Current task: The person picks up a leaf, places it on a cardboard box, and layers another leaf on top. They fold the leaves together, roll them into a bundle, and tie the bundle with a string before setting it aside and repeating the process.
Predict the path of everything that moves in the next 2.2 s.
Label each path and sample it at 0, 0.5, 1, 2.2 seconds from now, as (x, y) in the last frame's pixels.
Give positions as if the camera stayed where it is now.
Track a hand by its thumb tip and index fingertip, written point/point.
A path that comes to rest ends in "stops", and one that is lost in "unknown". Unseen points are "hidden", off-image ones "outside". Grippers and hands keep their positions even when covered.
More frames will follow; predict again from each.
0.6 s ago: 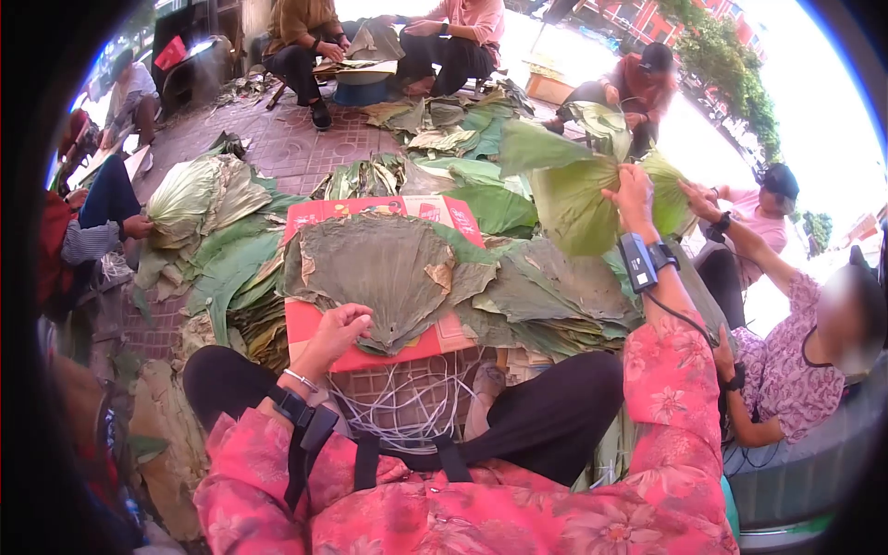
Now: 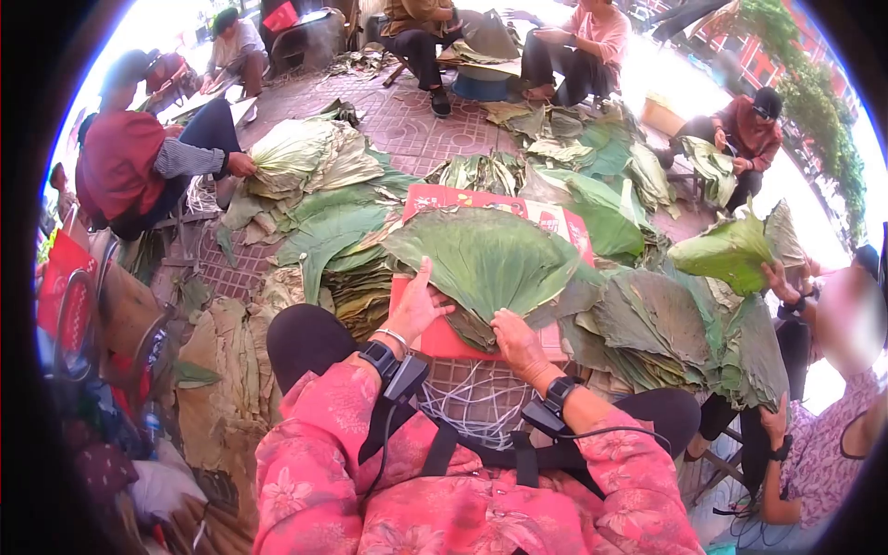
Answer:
left hand: (424, 257)/(445, 271) (423, 282)/(413, 284) (491, 337)/(489, 303) unknown
right hand: (498, 330)/(495, 321) (507, 331)/(510, 311) (508, 330)/(515, 301) (682, 355)/(682, 349)

